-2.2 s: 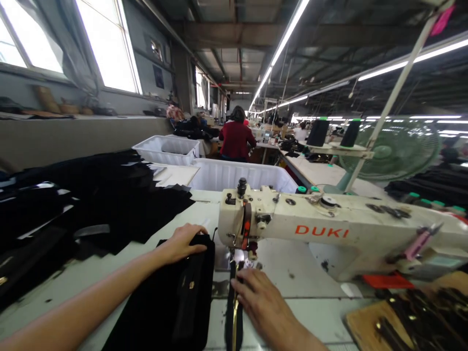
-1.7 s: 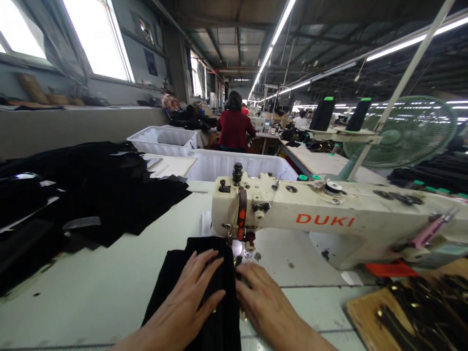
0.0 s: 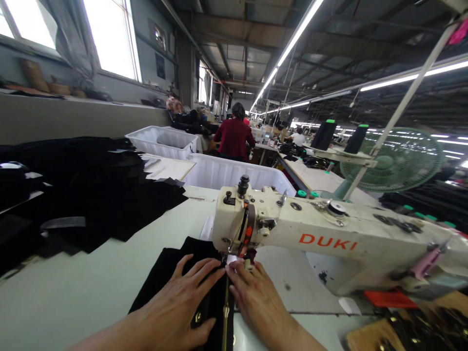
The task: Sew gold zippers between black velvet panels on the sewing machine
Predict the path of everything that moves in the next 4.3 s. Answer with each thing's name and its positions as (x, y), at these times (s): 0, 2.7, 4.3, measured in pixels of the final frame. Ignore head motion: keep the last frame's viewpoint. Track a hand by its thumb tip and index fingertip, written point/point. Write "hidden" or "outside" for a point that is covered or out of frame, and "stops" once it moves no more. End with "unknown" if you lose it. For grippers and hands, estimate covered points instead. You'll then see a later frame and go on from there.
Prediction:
black velvet panel with leather tab and gold ring: (184, 297) hidden (168, 316)
gold zipper on black tape: (227, 310) hidden outside

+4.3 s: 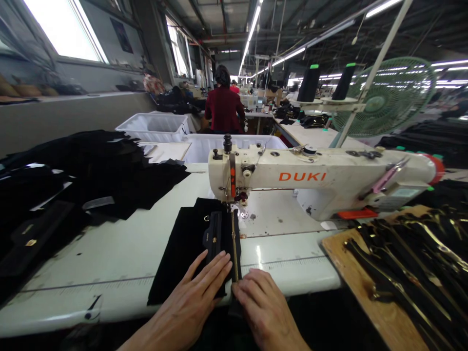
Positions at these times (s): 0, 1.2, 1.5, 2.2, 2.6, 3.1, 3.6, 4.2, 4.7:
black velvet panel with leather tab and gold ring: (194, 250) (194, 233) (194, 230) (194, 232) (197, 230) (193, 232) (191, 229) (194, 208) (196, 202)
gold zipper on black tape: (235, 252) (233, 242) (233, 233) (232, 244) (233, 243) (231, 245) (230, 241) (229, 219) (230, 213)
right hand: (240, 300)/(230, 290) (244, 231)/(227, 222) (247, 225)/(230, 215) (242, 219)/(236, 216) (241, 218)/(240, 218) (240, 215)/(239, 216) (242, 224)/(234, 217) (243, 228)/(228, 217) (244, 228)/(228, 216)

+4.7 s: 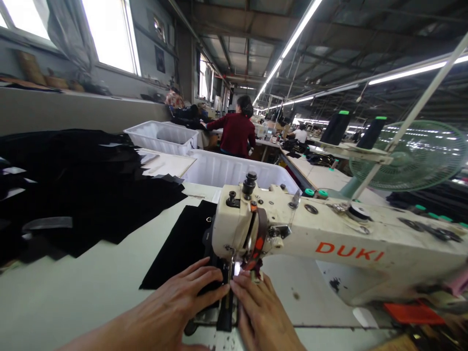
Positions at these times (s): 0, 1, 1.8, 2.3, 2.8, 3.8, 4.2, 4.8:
black velvet panel with leather tab and gold ring: (186, 248) (191, 236) (237, 278) (272, 311) outside (285, 346) (283, 343) (277, 324)
gold zipper on black tape: (230, 273) (227, 273) (225, 294) (224, 309) (225, 338) (229, 343) (228, 340) (225, 321)
plain black velvet panel: hidden hidden (119, 200) (117, 200) (139, 261) (153, 350) (164, 347) (169, 332)
left hand: outside/(228, 288) (211, 350)/(232, 278) (137, 241)/(139, 232) (115, 213)/(100, 220) (122, 219)/(138, 234) (197, 298)/(202, 282) (210, 316)/(223, 300) (203, 346)/(236, 303)

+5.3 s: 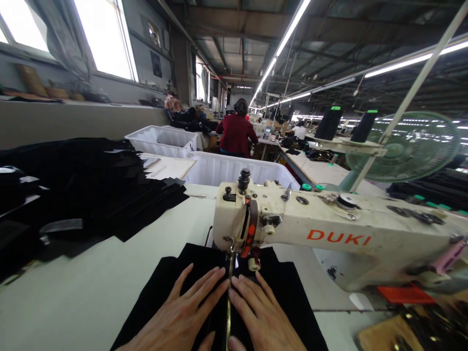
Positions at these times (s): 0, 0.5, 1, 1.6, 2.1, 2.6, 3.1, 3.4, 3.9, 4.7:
black velvet panel with leather tab and gold ring: (275, 304) (274, 303) (274, 297) (273, 293) (286, 346) (291, 340) (286, 349) (288, 343) (285, 348) outside
gold zipper on black tape: (229, 304) (229, 303) (230, 298) (231, 297) (231, 314) (239, 314) (231, 330) (232, 324) (232, 329) (232, 330)
plain black velvet panel: (180, 300) (179, 297) (181, 291) (179, 289) outside outside outside outside stops
left hand: (210, 322)/(234, 285) (206, 321)/(231, 284) (211, 310)/(237, 272) (211, 311)/(236, 274) outside/(226, 325) outside/(205, 345) outside outside outside outside
right hand: (240, 330)/(225, 294) (239, 326)/(226, 293) (246, 313)/(228, 278) (245, 311)/(227, 276) outside/(226, 322) outside outside outside outside outside

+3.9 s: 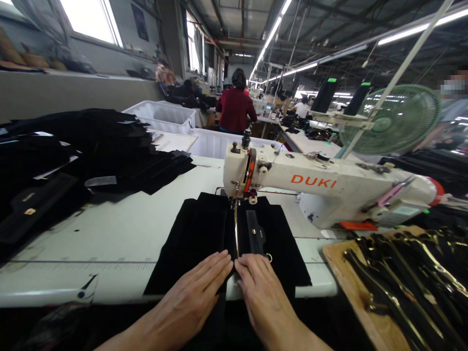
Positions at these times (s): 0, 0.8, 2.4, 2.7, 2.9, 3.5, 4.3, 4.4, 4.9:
left hand: (210, 285)/(236, 266) (212, 284)/(237, 268) (211, 282)/(234, 266) (207, 286)/(231, 265) (207, 286)/(232, 266) (212, 287)/(232, 266) (212, 288)/(232, 267) (212, 288)/(232, 267) (210, 294)/(234, 272)
right hand: (246, 277)/(233, 263) (241, 313)/(232, 312) (241, 306)/(246, 296) unknown

